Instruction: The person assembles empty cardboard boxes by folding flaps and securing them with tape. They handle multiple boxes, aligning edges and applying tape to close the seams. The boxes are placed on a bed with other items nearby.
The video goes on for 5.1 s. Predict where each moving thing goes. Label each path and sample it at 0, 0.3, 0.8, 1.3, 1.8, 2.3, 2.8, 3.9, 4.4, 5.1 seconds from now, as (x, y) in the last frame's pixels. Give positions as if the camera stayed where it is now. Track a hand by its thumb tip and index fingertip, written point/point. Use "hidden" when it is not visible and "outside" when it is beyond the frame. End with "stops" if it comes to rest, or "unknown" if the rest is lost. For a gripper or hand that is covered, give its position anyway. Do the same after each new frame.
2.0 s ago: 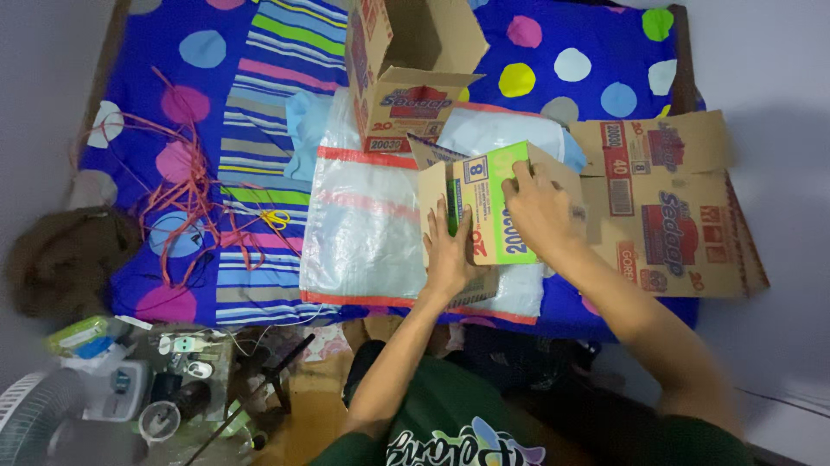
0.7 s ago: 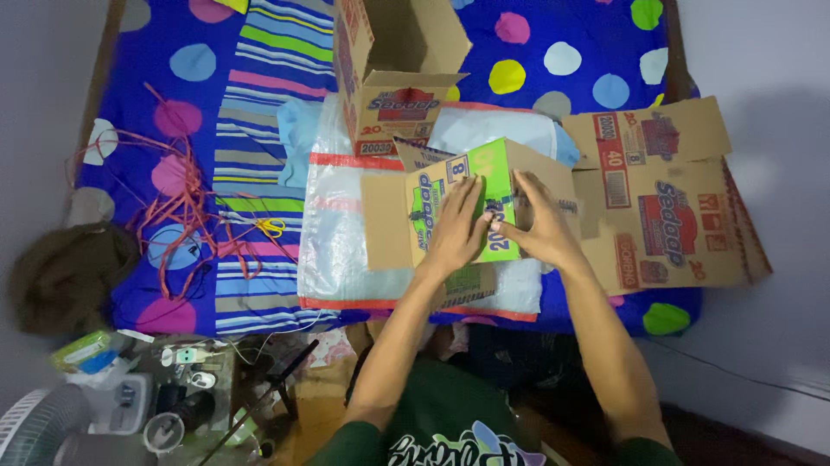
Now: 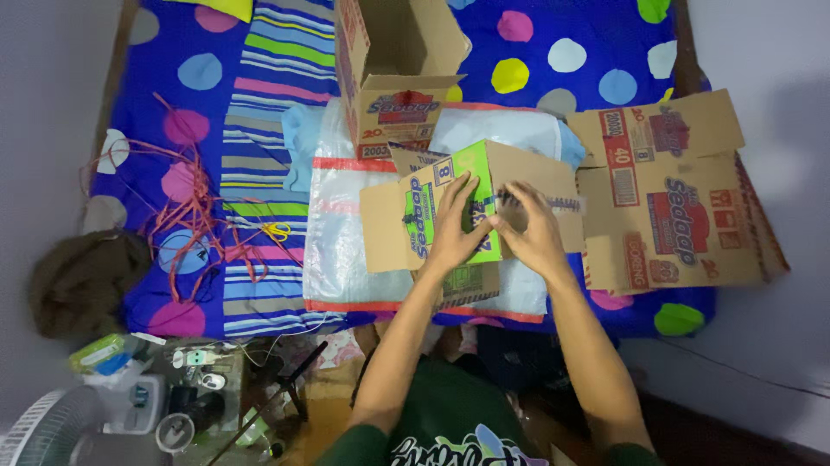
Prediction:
left hand: (493, 222)/(476, 179) (483, 219)/(465, 181) (484, 219)/(460, 181) (480, 221)/(476, 213) (469, 224)/(466, 217) (454, 222)/(457, 211) (459, 222)/(458, 210) (455, 213)/(453, 201) (489, 234)/(440, 195) (506, 236)/(452, 195)
right hand: (489, 220)/(510, 182) (490, 232)/(508, 181) (488, 228)/(501, 194) (486, 228)/(492, 223) (481, 235)/(486, 228) (471, 232)/(478, 227) (473, 231)/(480, 227) (463, 220)/(461, 201) (485, 213)/(480, 200) (491, 211)/(490, 207)

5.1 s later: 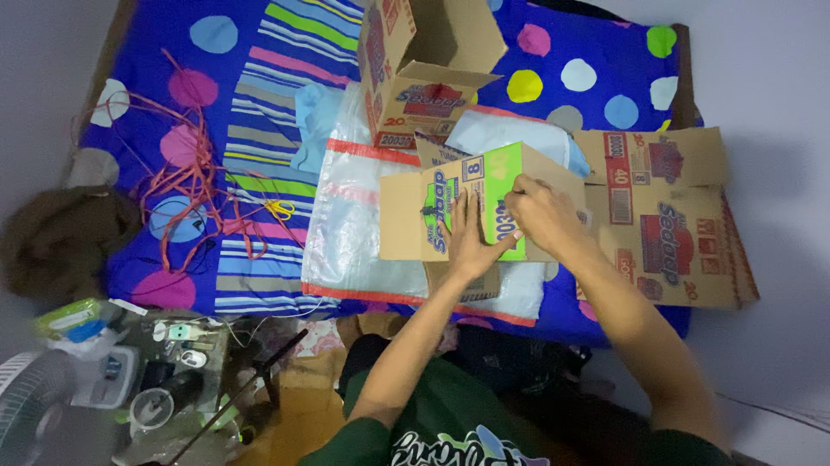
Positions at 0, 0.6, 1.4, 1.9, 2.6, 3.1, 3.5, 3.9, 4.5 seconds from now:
left hand: (519, 239)/(469, 194) (517, 240)/(469, 195) (523, 244)/(474, 197) (522, 245)/(475, 200) (514, 247)/(469, 199) (516, 248)/(472, 201) (511, 247)/(466, 202) (501, 244)/(458, 201) (482, 240)/(450, 196)
right hand: (512, 212)/(511, 208) (517, 204)/(519, 198) (515, 205)/(519, 201) (526, 197)/(531, 198) (500, 207)/(531, 187) (519, 196)/(527, 199) (524, 196)/(526, 201) (524, 196)/(523, 202) (489, 205)/(494, 205)

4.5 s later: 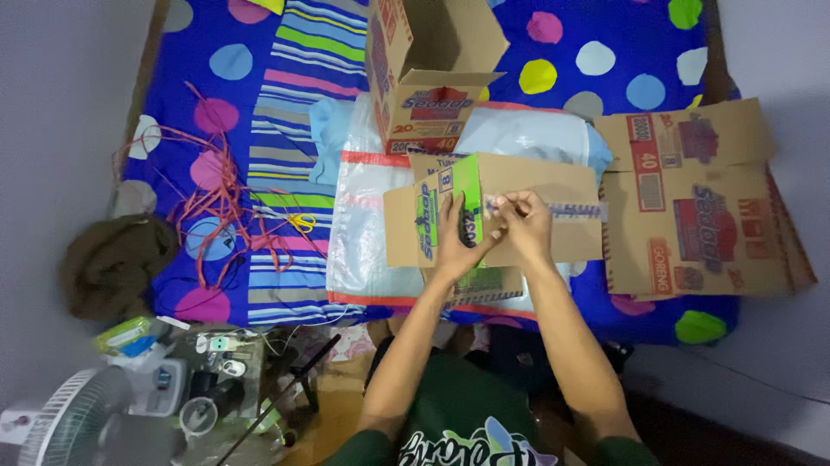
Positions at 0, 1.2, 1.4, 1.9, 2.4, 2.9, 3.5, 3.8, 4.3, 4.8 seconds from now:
cardboard box with green label: (495, 217) (489, 229) (486, 230) (484, 232) (476, 232) (478, 227) (482, 224) stops
left hand: (495, 237)/(459, 194) (435, 244)/(428, 200) (428, 246)/(422, 201) (420, 250)/(416, 206) (429, 244)/(423, 204) (542, 281)/(551, 251) (558, 272)/(555, 237) (543, 272)/(553, 236) (544, 264)/(553, 237) (539, 262)/(552, 234)
right hand: (500, 200)/(505, 200) (432, 211)/(438, 206) (430, 218)/(435, 215) (423, 227)/(429, 232) (547, 231)/(545, 232) (566, 221)/(567, 221) (556, 220)/(559, 217) (560, 221)/(562, 201) (559, 216)/(558, 210) (556, 204)/(556, 202)

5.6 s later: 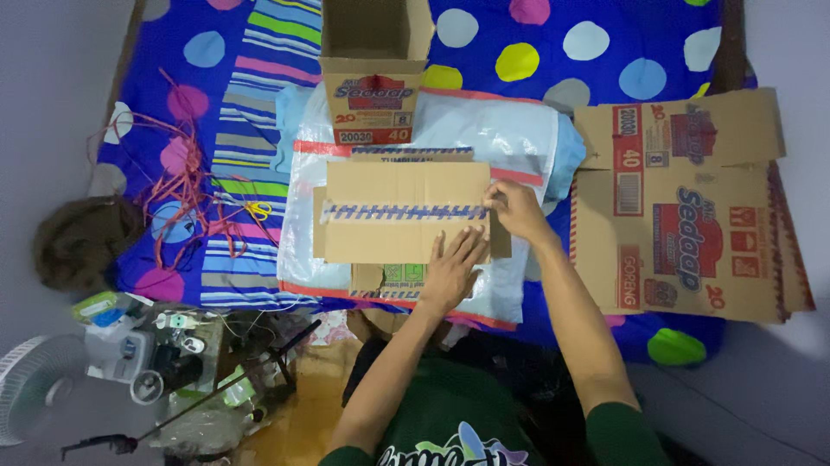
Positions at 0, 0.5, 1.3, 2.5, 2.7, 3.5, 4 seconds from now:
left hand: (478, 270)/(485, 236) (477, 255)/(479, 238) (486, 249)/(470, 196) (483, 250)/(472, 200) (483, 246)/(473, 198) (479, 243)/(484, 205) (475, 230)/(485, 202)
right hand: (484, 201)/(486, 194) (486, 206)/(491, 200) (500, 223)/(494, 221) (487, 237)/(484, 229) (486, 239)/(482, 229) (480, 244)/(476, 226) (465, 242)/(465, 223)

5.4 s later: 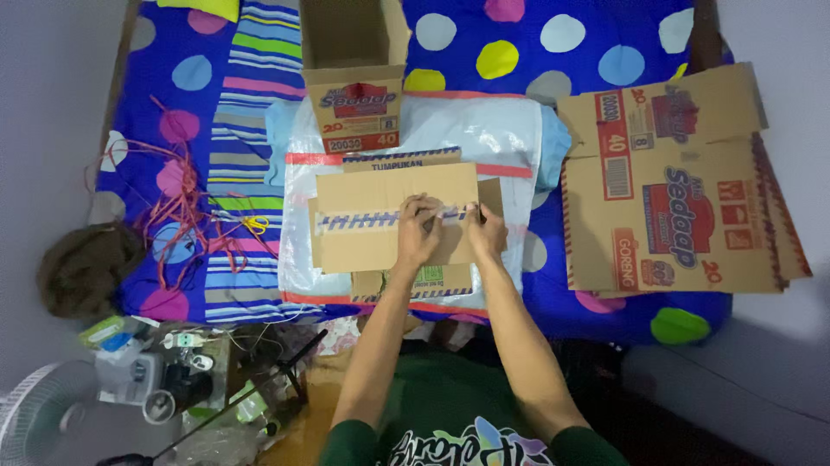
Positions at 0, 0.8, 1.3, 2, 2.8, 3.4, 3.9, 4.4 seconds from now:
strip of clear tape: (386, 217) (393, 217) (385, 217) (385, 215) (381, 215) (375, 214) stops
left hand: (443, 212)/(444, 203) (415, 213)/(409, 212) (401, 211)/(397, 210) (386, 214)/(381, 212) (365, 213)/(359, 212) (346, 215)/(341, 211) (337, 217)/(333, 222) (336, 216)/(333, 219)

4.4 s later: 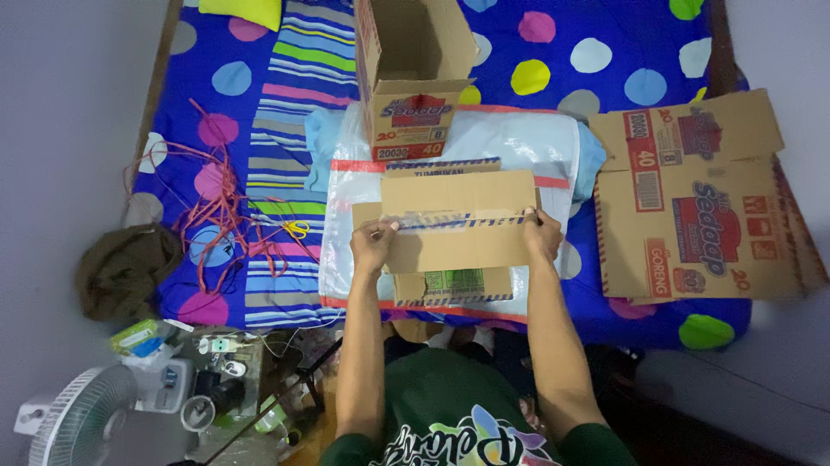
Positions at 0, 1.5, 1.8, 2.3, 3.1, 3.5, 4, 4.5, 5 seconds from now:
strip of clear tape: (425, 221) (415, 224) (404, 225) (387, 229) (387, 226) (388, 234) (421, 219) (387, 225) (362, 229)
left hand: (399, 221)/(394, 223) (374, 218)/(373, 223) (354, 220)/(354, 225) (330, 223)/(335, 225) (275, 228)/(320, 202) (349, 233)/(319, 221) (430, 233)/(404, 207) (317, 224)/(334, 220) (336, 234)/(298, 222)
right hand: (526, 204)/(530, 204) (528, 209)/(531, 207) (528, 207)/(533, 204) (528, 204)/(536, 200) (442, 231)/(435, 213) (431, 235)/(429, 214) (424, 240)/(440, 210) (417, 244)/(423, 216) (398, 250)/(406, 224)

